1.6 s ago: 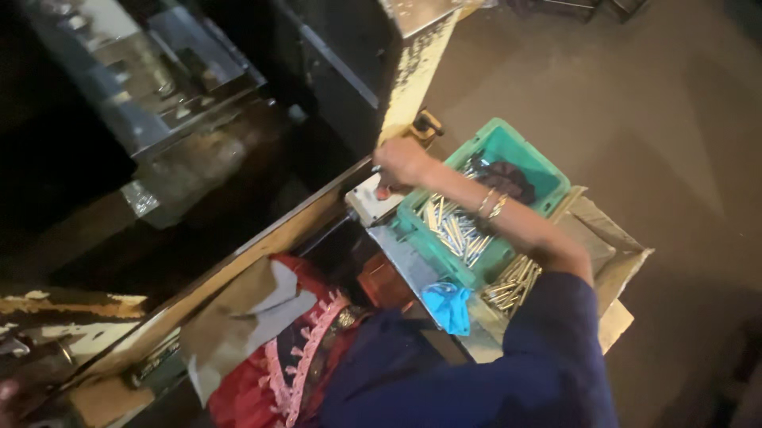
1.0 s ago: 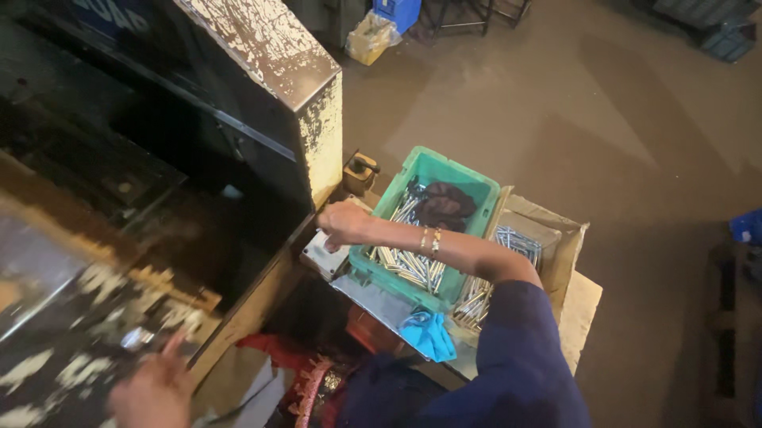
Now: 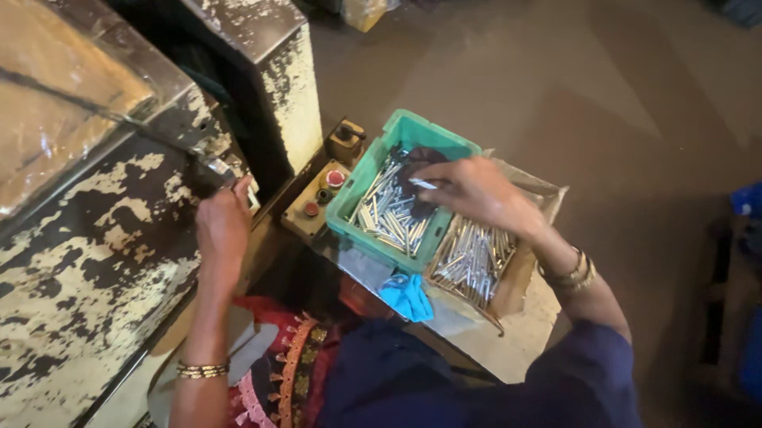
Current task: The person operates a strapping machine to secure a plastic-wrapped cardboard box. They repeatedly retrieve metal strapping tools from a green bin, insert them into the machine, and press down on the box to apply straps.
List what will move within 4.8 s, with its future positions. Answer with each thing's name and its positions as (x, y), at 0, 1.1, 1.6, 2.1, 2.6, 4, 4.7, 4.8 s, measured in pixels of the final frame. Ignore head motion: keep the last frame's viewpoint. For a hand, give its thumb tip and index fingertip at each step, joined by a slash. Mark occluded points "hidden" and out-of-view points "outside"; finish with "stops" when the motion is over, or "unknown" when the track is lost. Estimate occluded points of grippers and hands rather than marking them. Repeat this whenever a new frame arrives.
sliding machine door with peeling paint and plastic-covered cardboard: (77, 208) outside stops
left hand: (247, 179)/(241, 198) outside outside outside outside outside outside outside
right hand: (428, 199)/(418, 177) outside outside outside outside outside outside outside

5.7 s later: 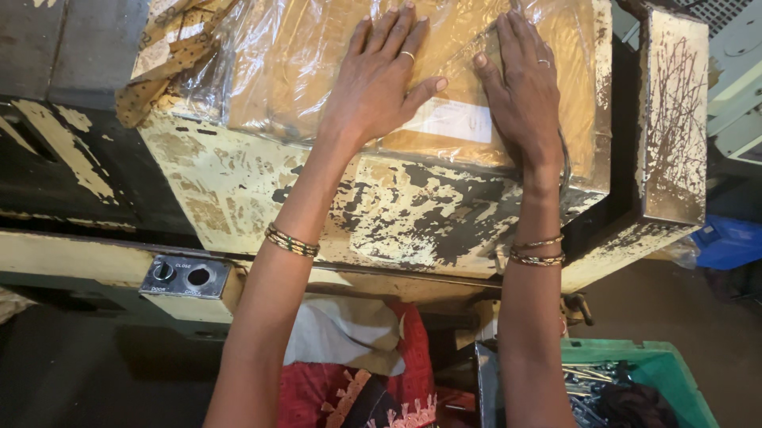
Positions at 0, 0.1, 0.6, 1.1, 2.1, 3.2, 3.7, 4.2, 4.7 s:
sliding machine door with peeling paint and plastic-covered cardboard: (371, 122) (371, 122) (371, 122) (371, 122) (371, 122) (299, 123) (62, 72) outside outside
left hand: (440, 79)/(416, 24) (440, 80)/(416, 24) (442, 80)/(415, 21) (440, 81)/(416, 21) (478, 237)/(475, 219) (507, 237)/(494, 272) (202, 192)/(218, 226) (142, 169)/(146, 173) (143, 182)/(159, 199)
right hand: (478, 60)/(505, 18) (478, 60)/(505, 17) (477, 61)/(502, 19) (475, 60)/(503, 19) (482, 63)/(498, 21) (459, 53)/(464, 12) (332, 114)/(326, 104) (343, 67)/(339, 76) (338, 53)/(333, 57)

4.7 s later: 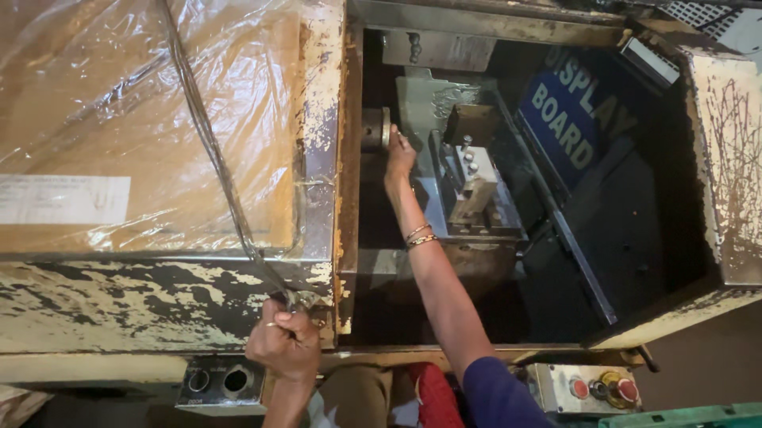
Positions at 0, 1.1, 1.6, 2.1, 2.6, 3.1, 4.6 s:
sliding machine door with peeling paint and plastic-covered cardboard: (149, 202) hidden (311, 305) (300, 295) (254, 214) (191, 226) (161, 222)
small metal pin: (396, 133) (559, 330) hidden hidden hidden hidden hidden
small metal pin: hidden hidden hidden hidden (619, 417) (408, 244) (388, 131)
right hand: (392, 126)/(385, 130) (558, 350)/(559, 342) outside outside outside/(609, 408) (420, 237)/(418, 235) (397, 133)/(397, 128)

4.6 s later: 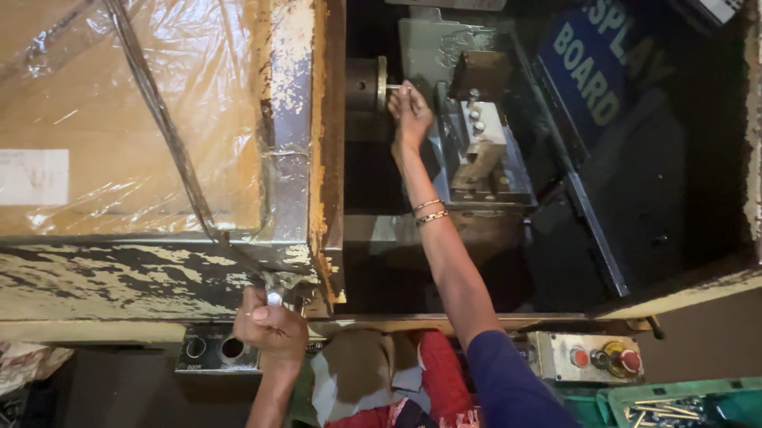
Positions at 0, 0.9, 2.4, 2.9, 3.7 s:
sliding machine door with peeling paint and plastic-covered cardboard: (143, 190) (125, 192) (172, 184) (287, 268) (403, 190)
left hand: (258, 301)/(271, 315) (197, 337)/(178, 341) (276, 336)/(265, 328) (278, 300)/(262, 312) (531, 308)/(528, 305)
right hand: (404, 88)/(405, 82) (392, 111)/(402, 88) (397, 131)/(412, 94) (612, 357)/(615, 348) (617, 355)/(636, 352)

